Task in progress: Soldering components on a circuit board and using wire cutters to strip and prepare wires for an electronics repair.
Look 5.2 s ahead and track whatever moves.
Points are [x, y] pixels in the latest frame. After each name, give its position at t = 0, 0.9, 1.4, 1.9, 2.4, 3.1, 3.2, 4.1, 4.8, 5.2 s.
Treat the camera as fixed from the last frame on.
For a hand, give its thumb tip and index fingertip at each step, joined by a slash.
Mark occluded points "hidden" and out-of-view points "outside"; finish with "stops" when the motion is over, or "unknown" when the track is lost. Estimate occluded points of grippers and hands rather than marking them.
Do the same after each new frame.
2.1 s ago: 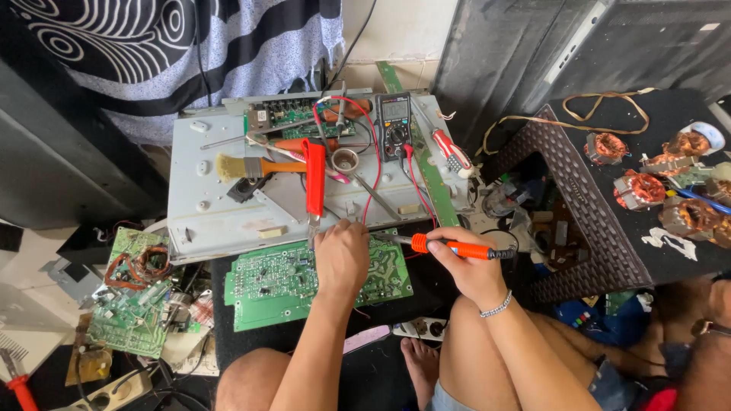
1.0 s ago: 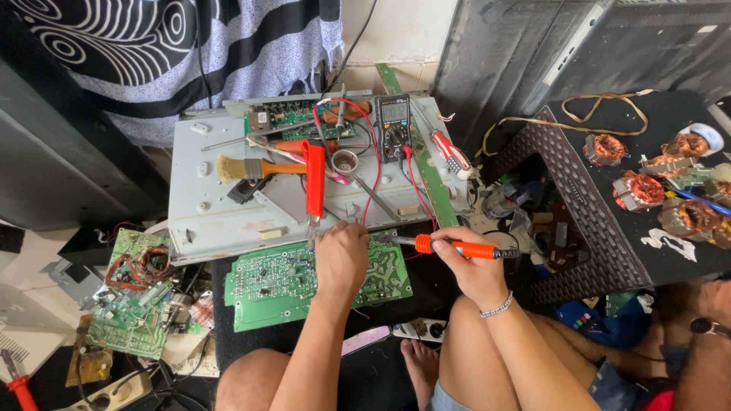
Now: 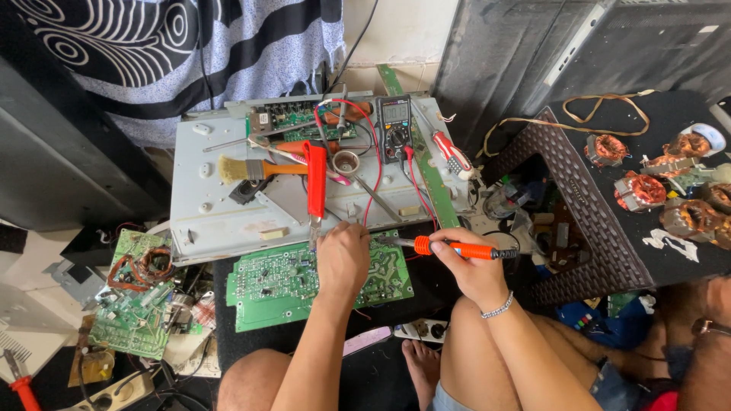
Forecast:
orange soldering iron: [442, 247] [442, 247] [453, 241] [454, 241] [455, 240] [461, 240] [461, 239] [473, 236] [501, 247] [472, 260]
left hand: [365, 239]/[365, 239] [367, 239]/[365, 239] [367, 240]/[365, 240] [367, 240]/[366, 240] [366, 240]/[365, 239] [341, 225]/[341, 218] [328, 231]/[327, 226] [352, 234]/[352, 233] [303, 216]/[300, 218] [327, 218]/[325, 217]
right hand: [432, 243]/[431, 239] [433, 244]/[431, 239] [449, 235]/[447, 231] [450, 235]/[448, 231] [451, 235]/[448, 231] [460, 232]/[457, 230] [460, 230]/[458, 228] [468, 228]/[466, 224] [511, 243]/[499, 247] [486, 260]/[468, 259]

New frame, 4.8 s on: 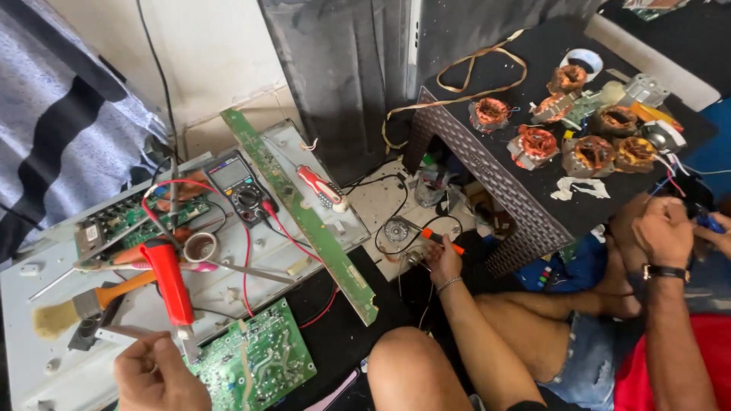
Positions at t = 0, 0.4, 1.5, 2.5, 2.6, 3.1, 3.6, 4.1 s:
orange soldering iron: [437, 239] [426, 252] [370, 200] [274, 322] [274, 323] [273, 324] [276, 325] [280, 334]
left hand: [158, 339]/[160, 340] [184, 332]/[184, 329] [187, 385]/[196, 377] [199, 379]/[212, 369] [196, 379]/[212, 369] [197, 379]/[209, 371] [195, 378]/[208, 371] [201, 379]/[210, 372]
right hand: [446, 232]/[435, 239] [438, 248]/[422, 252] [388, 190]/[372, 188] [268, 315]/[263, 316] [268, 316]/[263, 316] [267, 317]/[262, 317] [270, 320]/[263, 319] [274, 336]/[268, 330]

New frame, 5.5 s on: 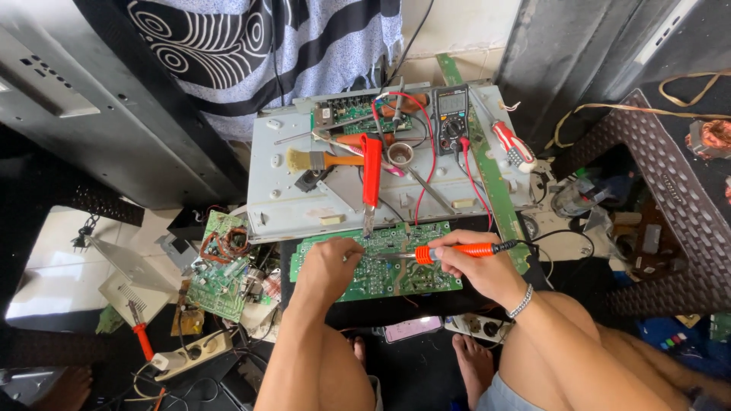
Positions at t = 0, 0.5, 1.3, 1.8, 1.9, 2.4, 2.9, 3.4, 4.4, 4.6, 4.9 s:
left hand: [359, 255]/[362, 252] [359, 258]/[359, 254] [361, 258]/[359, 254] [360, 257]/[358, 254] [360, 257]/[357, 253] [359, 257]/[357, 253] [359, 258]/[358, 254] [359, 257]/[358, 253] [358, 256]/[356, 254] [347, 245]/[353, 240] [351, 257]/[354, 245]

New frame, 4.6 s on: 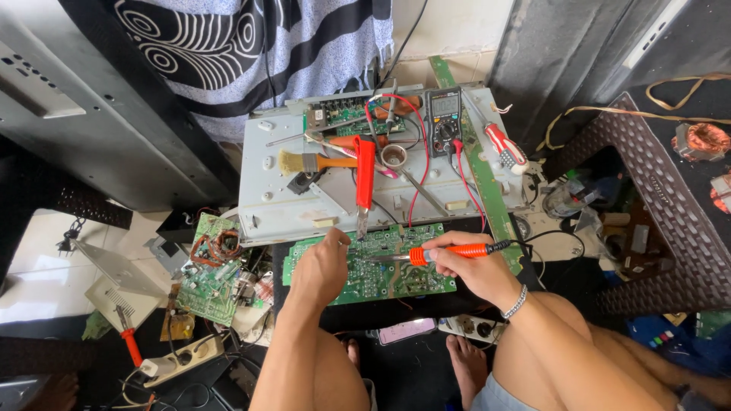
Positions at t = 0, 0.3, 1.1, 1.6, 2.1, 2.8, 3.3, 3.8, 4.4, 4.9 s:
left hand: [341, 249]/[347, 245] [345, 262]/[348, 249] [350, 261]/[358, 259] [349, 262]/[354, 258] [351, 254]/[355, 253] [349, 259]/[356, 259] [350, 260]/[356, 260] [351, 258]/[356, 258] [352, 261]/[353, 249] [349, 255]/[350, 253]

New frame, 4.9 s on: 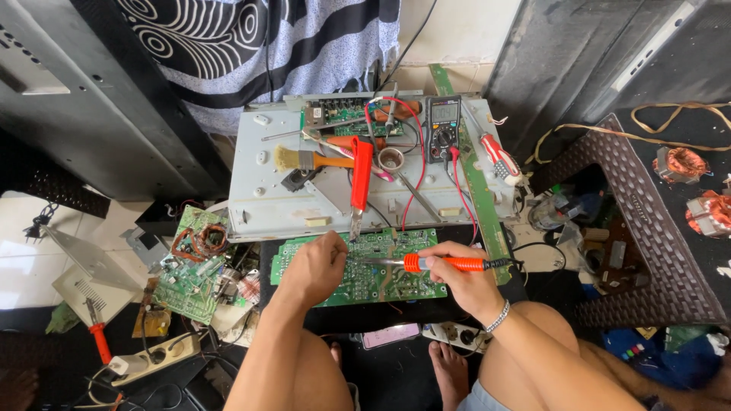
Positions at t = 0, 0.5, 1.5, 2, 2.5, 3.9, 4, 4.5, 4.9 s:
right hand: [427, 261]/[420, 254] [429, 260]/[422, 254] [427, 262]/[419, 255] [426, 264]/[418, 258] [425, 266]/[418, 260] [422, 269]/[415, 262] stops

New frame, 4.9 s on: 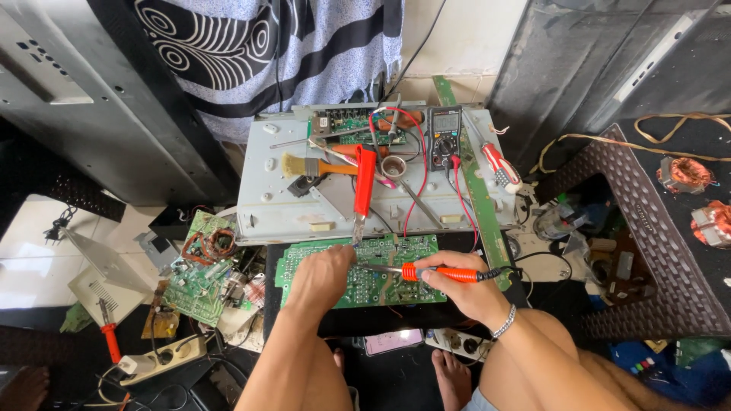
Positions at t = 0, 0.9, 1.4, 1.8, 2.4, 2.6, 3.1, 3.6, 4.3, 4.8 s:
orange soldering iron: [427, 273] [426, 272] [427, 270] [429, 270] [429, 268] [428, 267] [429, 267] [431, 267] [643, 260] [529, 273]
small black electronic component: hidden hidden hidden hidden hidden hidden hidden [358, 242] [328, 233] [305, 224]
left hand: [339, 261]/[344, 269] [336, 261]/[344, 269] [338, 262]/[343, 267] [342, 265]/[344, 268] [345, 265]/[346, 267] [344, 264]/[345, 265] [346, 261]/[349, 260] [349, 255]/[354, 246] [329, 238]/[325, 233] [305, 225]/[301, 223]
right hand: [422, 275]/[415, 266] [422, 275]/[415, 263] [423, 274]/[415, 260] [426, 270]/[417, 259] [427, 268]/[419, 259] [426, 268]/[418, 258] [427, 268]/[418, 258] [429, 268]/[421, 258] [677, 269]/[645, 250] [544, 270]/[529, 273]

